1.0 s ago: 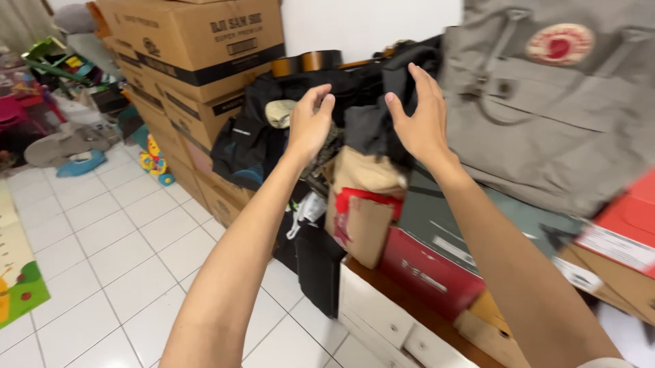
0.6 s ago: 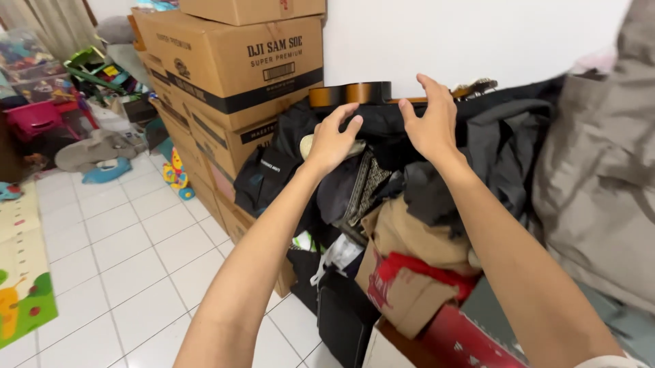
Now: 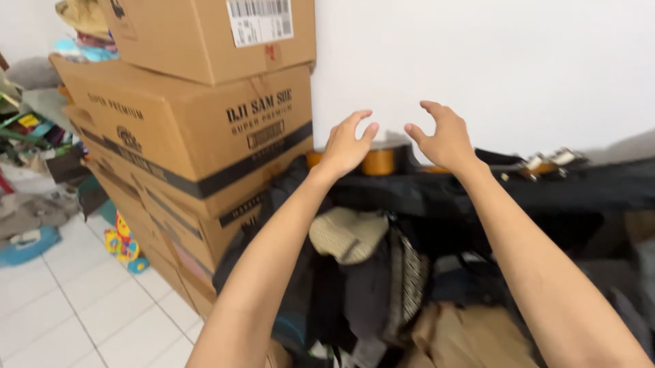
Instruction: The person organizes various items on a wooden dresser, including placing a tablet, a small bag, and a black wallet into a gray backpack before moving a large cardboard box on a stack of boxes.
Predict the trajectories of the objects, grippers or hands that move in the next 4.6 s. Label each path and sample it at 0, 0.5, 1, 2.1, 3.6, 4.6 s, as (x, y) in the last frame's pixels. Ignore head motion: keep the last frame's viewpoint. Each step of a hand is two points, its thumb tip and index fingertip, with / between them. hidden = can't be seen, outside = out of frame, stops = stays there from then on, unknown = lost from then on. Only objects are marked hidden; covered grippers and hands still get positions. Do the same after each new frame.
plain brown cardboard box with barcode label: (210, 36) (210, 36) (210, 36) (139, 10) (177, 10) (186, 10)
left hand: (376, 124)/(371, 112) (270, 28)/outside (191, 25)/outside outside outside outside
right hand: (408, 129)/(421, 106) (287, 49)/(304, 9) (205, 35)/outside outside outside outside

